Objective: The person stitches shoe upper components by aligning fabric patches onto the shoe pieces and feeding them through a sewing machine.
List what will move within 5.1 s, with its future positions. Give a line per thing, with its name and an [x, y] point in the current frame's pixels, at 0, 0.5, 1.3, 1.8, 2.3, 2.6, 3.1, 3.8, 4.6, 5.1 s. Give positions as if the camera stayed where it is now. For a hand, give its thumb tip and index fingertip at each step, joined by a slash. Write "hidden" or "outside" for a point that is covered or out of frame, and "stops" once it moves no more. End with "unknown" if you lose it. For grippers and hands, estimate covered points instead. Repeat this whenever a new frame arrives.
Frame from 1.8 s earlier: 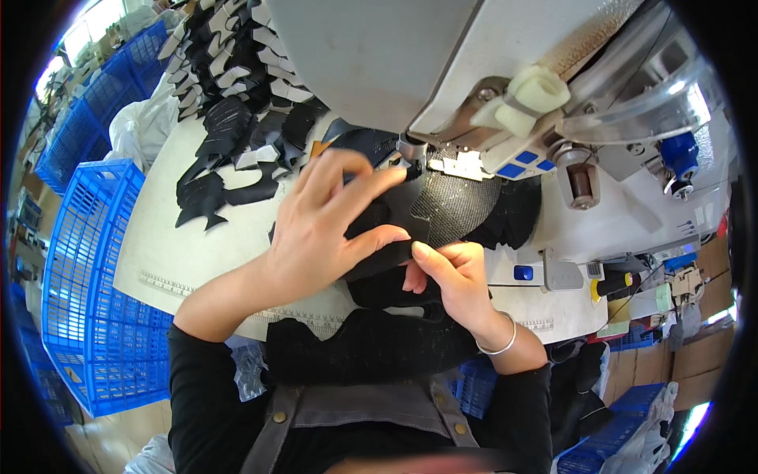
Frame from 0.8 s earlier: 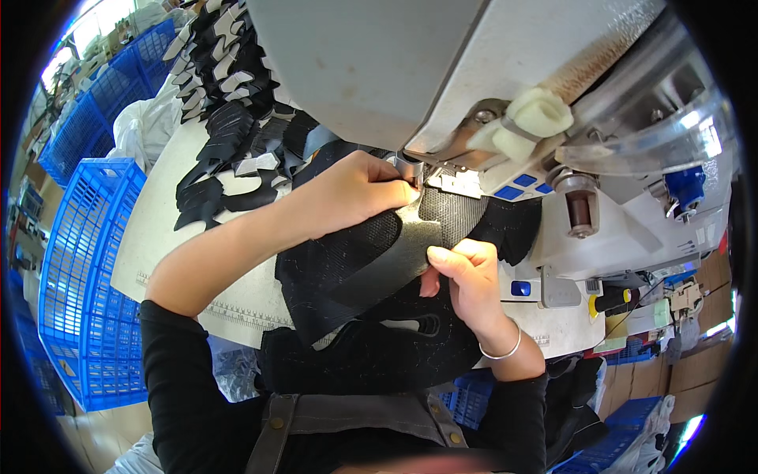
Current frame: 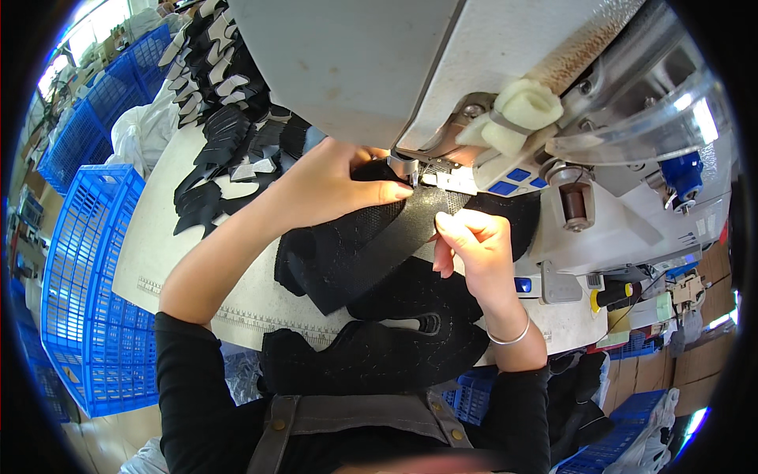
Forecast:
black mesh shoe upper: [367, 225] [362, 190] [419, 205] [302, 185] hidden hidden hidden hidden hidden hidden
black mesh shoe upper: [397, 346] [397, 346] [397, 346] [397, 346] [397, 346] [397, 346] [397, 346] [354, 299] [375, 300] [385, 275]
long black leather strip patch: [385, 245] [426, 203] hidden hidden hidden hidden hidden hidden hidden hidden
curved black leather patch: [199, 204] [199, 204] [199, 204] [199, 204] [199, 204] [199, 204] [211, 218] [233, 234] [353, 252] [345, 205]
left hand: [404, 196]/[392, 172] [393, 254]/[417, 219] [371, 184]/[389, 187] [377, 223]/[401, 205] [378, 184]/[393, 179] [343, 159]/[358, 150] [224, 203]/[219, 186] [264, 246]/[266, 230] [379, 210]/[388, 198] [393, 176]/[386, 154]
right hand: [442, 219]/[432, 244] [434, 230]/[425, 246] [449, 241]/[442, 228] [460, 223]/[458, 213] [475, 178]/[483, 154] [493, 176]/[499, 161] [437, 286]/[441, 246] [438, 270]/[449, 256] [439, 236]/[442, 211] [454, 208]/[450, 196]

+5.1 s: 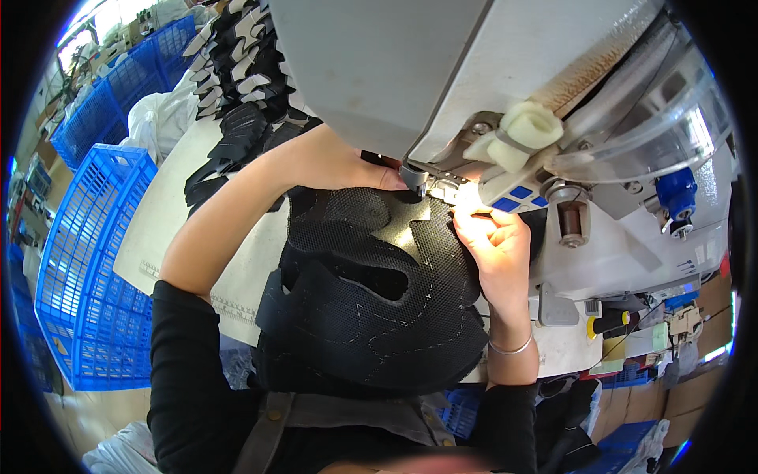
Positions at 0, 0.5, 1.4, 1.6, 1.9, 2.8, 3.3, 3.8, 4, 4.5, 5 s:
black mesh shoe upper: [385, 282] [383, 284] [369, 268] [357, 279] [369, 277] [380, 264] [396, 268] [464, 240] [463, 244] [397, 259] [409, 252]
curved black leather patch: [353, 209] [362, 212] [384, 220] [357, 222] [380, 217] [390, 205] hidden hidden hidden hidden hidden
left hand: [401, 188]/[395, 166] [373, 240]/[403, 228] [366, 230]/[395, 185] [361, 254]/[384, 185] [351, 260]/[369, 192] [355, 263]/[367, 191] [394, 263]/[416, 217] [383, 220]/[402, 208] [377, 211]/[397, 202] [385, 218]/[412, 204] [384, 210]/[414, 209]
right hand: [458, 223]/[455, 212] [452, 223]/[451, 214] [443, 244]/[438, 215] [469, 249]/[465, 222] [463, 242]/[451, 232] [471, 230]/[460, 214] [439, 241]/[437, 223] [408, 246]/[418, 223] [404, 240]/[410, 220] [454, 301]/[435, 262] [421, 269]/[417, 260]

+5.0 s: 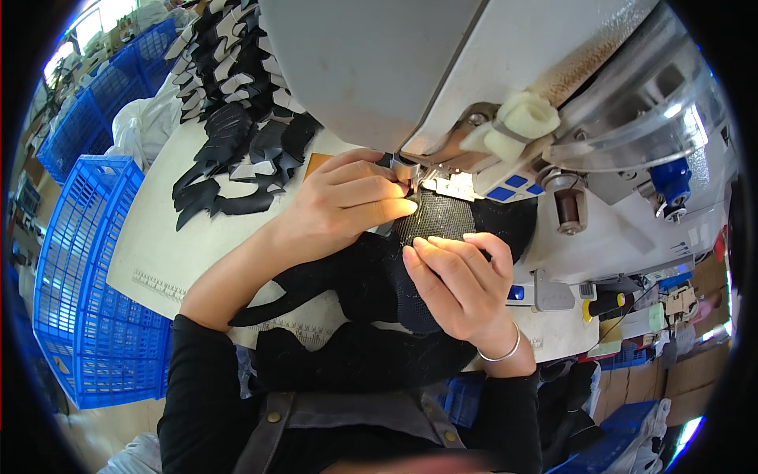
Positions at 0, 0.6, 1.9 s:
black mesh shoe upper: [403, 243] [387, 233] [399, 224]
long black leather strip patch: [245, 204] hidden [389, 242]
left hand: [375, 204]/[405, 201] [343, 231]/[368, 202] [373, 259]/[389, 246]
right hand: [415, 259]/[411, 251] [444, 239]/[436, 215] [387, 290]/[390, 274]

